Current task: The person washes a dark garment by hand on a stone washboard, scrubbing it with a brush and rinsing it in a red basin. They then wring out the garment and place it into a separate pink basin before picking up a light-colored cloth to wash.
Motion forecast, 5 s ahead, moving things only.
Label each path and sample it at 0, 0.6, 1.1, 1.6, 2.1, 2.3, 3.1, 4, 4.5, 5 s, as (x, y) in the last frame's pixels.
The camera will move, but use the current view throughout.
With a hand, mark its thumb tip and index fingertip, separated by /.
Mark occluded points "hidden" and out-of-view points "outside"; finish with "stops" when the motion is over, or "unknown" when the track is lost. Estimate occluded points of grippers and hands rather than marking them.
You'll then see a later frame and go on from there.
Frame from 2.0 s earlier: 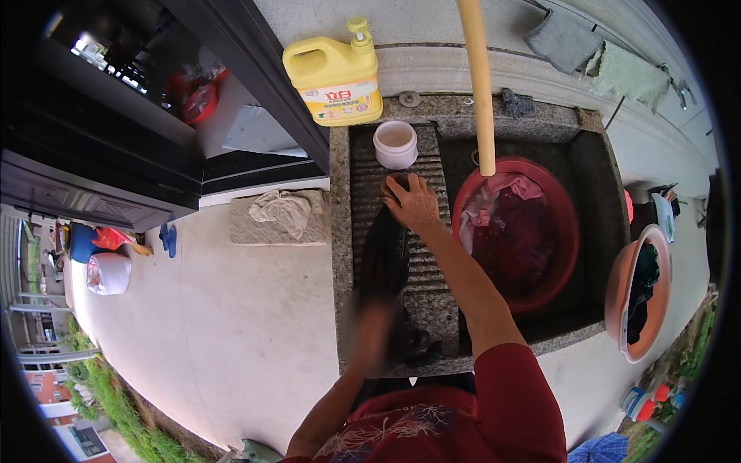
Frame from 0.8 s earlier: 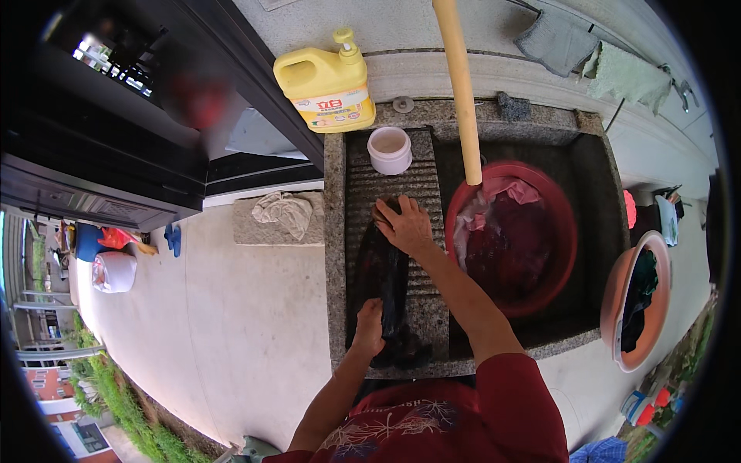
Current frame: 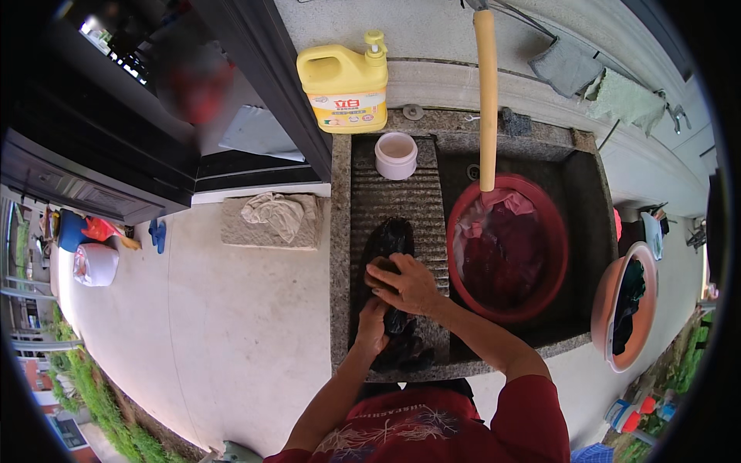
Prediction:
dark patterned garment: (391, 289) (404, 287) (384, 285) (391, 274) (399, 273) (393, 277) (403, 288) (405, 276) (408, 306) (408, 304)
wooden scrub brush: (382, 274) (477, 262) (379, 264) (482, 257) (481, 278) (492, 284) stops
left hand: (384, 298)/(388, 297) (406, 266)/(404, 262) (388, 309)/(381, 283) (380, 294)/(377, 282) (409, 262)/(386, 235) (402, 239)/(387, 218) (390, 233)/(383, 227) (407, 250)/(398, 247) (402, 275)/(397, 277) (404, 280)/(398, 277)
right hand: (382, 273)/(376, 250) (472, 264)/(479, 245) (382, 276)/(379, 251) (476, 260)/(486, 242) (489, 241)/(485, 242) (463, 234)/(451, 237) (404, 223)/(407, 222) (409, 241)/(416, 244) (408, 267)/(414, 272) (407, 277)/(413, 274)

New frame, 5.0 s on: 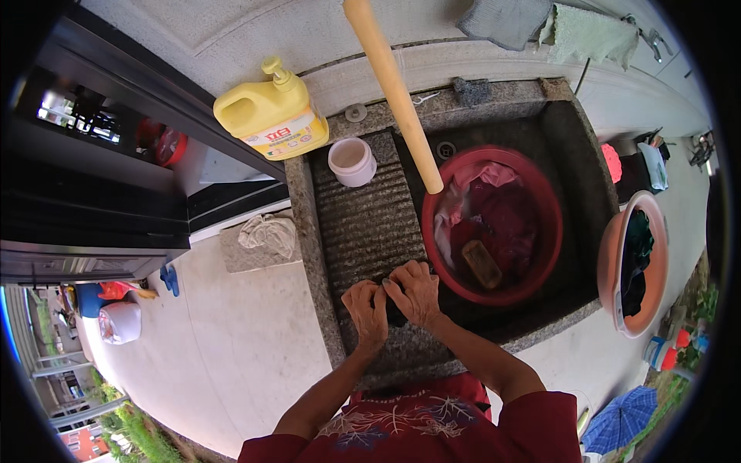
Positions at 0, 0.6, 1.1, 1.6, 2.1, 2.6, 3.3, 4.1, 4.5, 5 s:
dark patterned garment: (394, 310) (389, 278) (397, 295) (392, 282) (397, 287) (408, 298) (494, 215) (467, 218) (478, 221) (470, 237)
left hand: (384, 289)/(379, 286) (379, 243)/(361, 236) (391, 307)/(387, 306) (379, 254)/(366, 243) (392, 268)/(381, 258) (379, 265)/(367, 257) (454, 230)/(440, 212) (454, 241)/(449, 230) (454, 215)/(452, 222) (461, 218)/(476, 220)
right hand: (387, 285)/(393, 280) (383, 236)/(389, 230) (395, 306)/(400, 304) (395, 246)/(401, 239) (395, 263)/(406, 257) (471, 293)/(470, 278) (538, 198)/(547, 176) (475, 224)/(479, 212) (495, 215)/(492, 204) (472, 202)/(476, 211)

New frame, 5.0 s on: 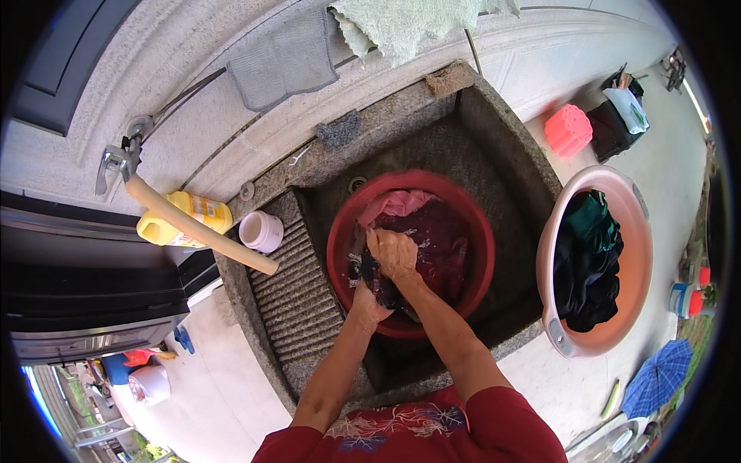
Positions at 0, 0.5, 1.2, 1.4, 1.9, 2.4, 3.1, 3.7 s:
dark patterned garment: (376, 275) (406, 245) (391, 262) (364, 286) (362, 283) (397, 248) (379, 271) (389, 256)
left hand: (368, 257)/(387, 254) (351, 252)/(357, 251) (357, 255)/(371, 256) (355, 260)/(377, 256) (357, 284)/(352, 279) (365, 255)/(369, 247) (337, 262)/(361, 255) (326, 261)/(338, 258)
right hand: (364, 243)/(375, 249) (445, 206)/(454, 211) (393, 258)/(396, 245) (345, 336)/(352, 314) (342, 317)/(346, 302) (421, 271)/(415, 245) (356, 290)/(353, 277) (403, 206)/(415, 191)

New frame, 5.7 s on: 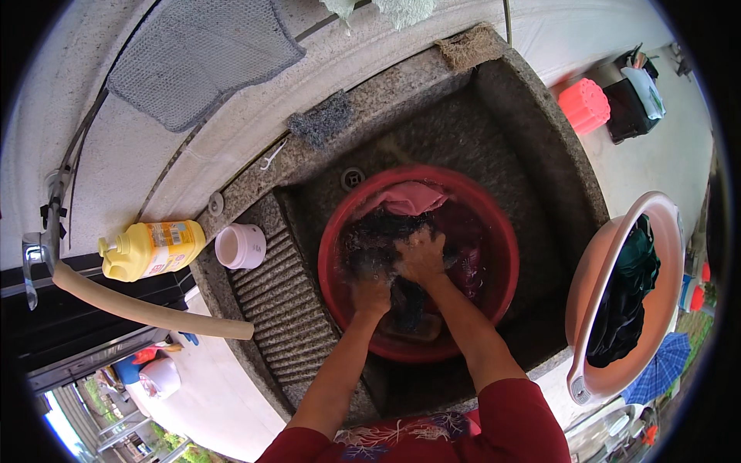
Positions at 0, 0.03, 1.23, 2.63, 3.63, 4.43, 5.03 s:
dark patterned garment: (391, 255) (391, 256) (401, 280) (359, 303) (393, 248) (369, 325) (402, 284)
left hand: (383, 284)/(380, 265) (382, 282)/(380, 265) (353, 279)/(373, 267) (327, 290)/(351, 274) (369, 269)/(370, 262) (333, 293)/(366, 275) (396, 334)/(362, 308)
right hand: (400, 260)/(399, 242) (400, 259)/(400, 242) (429, 209)/(434, 208) (301, 344)/(315, 337) (412, 244)/(408, 226) (296, 336)/(313, 334) (439, 281)/(441, 259)

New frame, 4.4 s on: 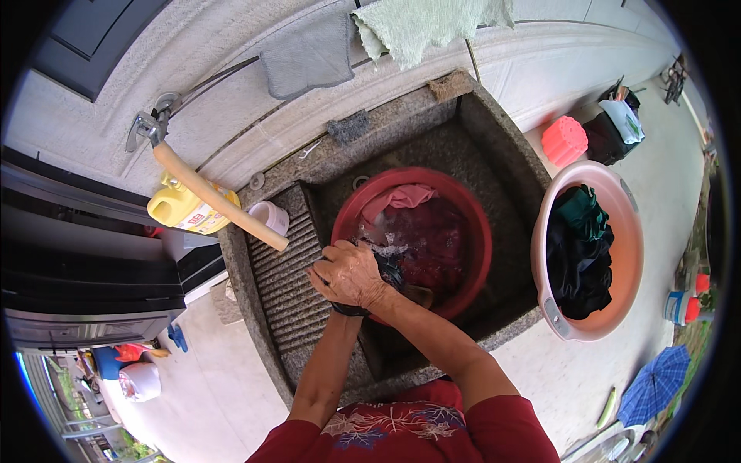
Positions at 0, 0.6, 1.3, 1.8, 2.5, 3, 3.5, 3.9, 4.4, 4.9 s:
dark patterned garment: (373, 275) (400, 259) (400, 259) (410, 255) (407, 276) (473, 238) (480, 97) (435, 220) (417, 235) (410, 241)
left hand: (346, 248)/(372, 240) (392, 312)/(363, 287) (388, 304)/(375, 297) (404, 328)/(395, 320) (391, 324)/(382, 317) (388, 292)/(356, 256) unknown
right hand: (316, 270)/(329, 271) (430, 257)/(431, 240) (182, 106)/(181, 88) (388, 296)/(389, 285) (440, 258)/(432, 242) (678, 235)/(697, 128) unknown

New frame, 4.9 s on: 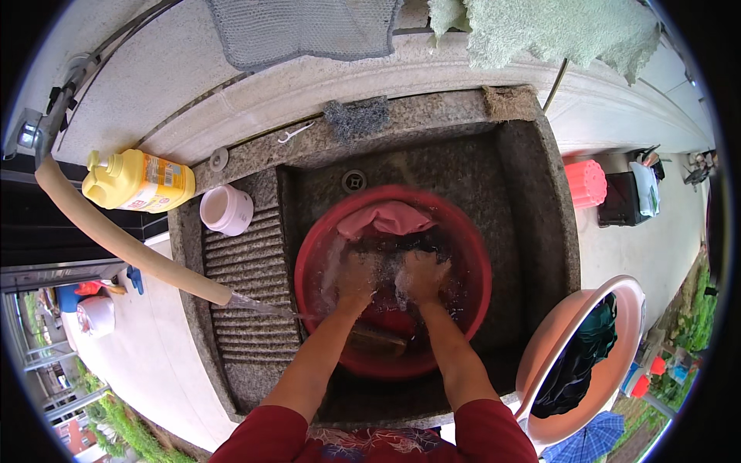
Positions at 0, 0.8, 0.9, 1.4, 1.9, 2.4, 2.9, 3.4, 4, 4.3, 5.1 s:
dark patterned garment: (394, 257) (440, 322) (433, 322) (393, 266) (367, 283) (333, 289) (386, 309) (394, 306) (331, 292) (363, 275) (393, 284)
left hand: (369, 277)/(369, 253) (295, 360)/(265, 370) (306, 355)/(276, 350) (377, 287)/(370, 259) (343, 262)/(364, 237) (331, 273)/(352, 275) (359, 300)/(385, 301) (380, 382)/(424, 319) (280, 283)/(334, 262) (352, 261)/(371, 264) (359, 293)/(387, 288)
right hand: (405, 268)/(410, 260) (623, 326)/(621, 309) (607, 327)/(618, 299) (403, 281)/(410, 254) (356, 339)/(345, 327) (290, 341)/(312, 343) (389, 290)/(398, 286) outside/(587, 303) (326, 351)/(350, 305) (357, 274)/(375, 279) (418, 242)/(414, 257)

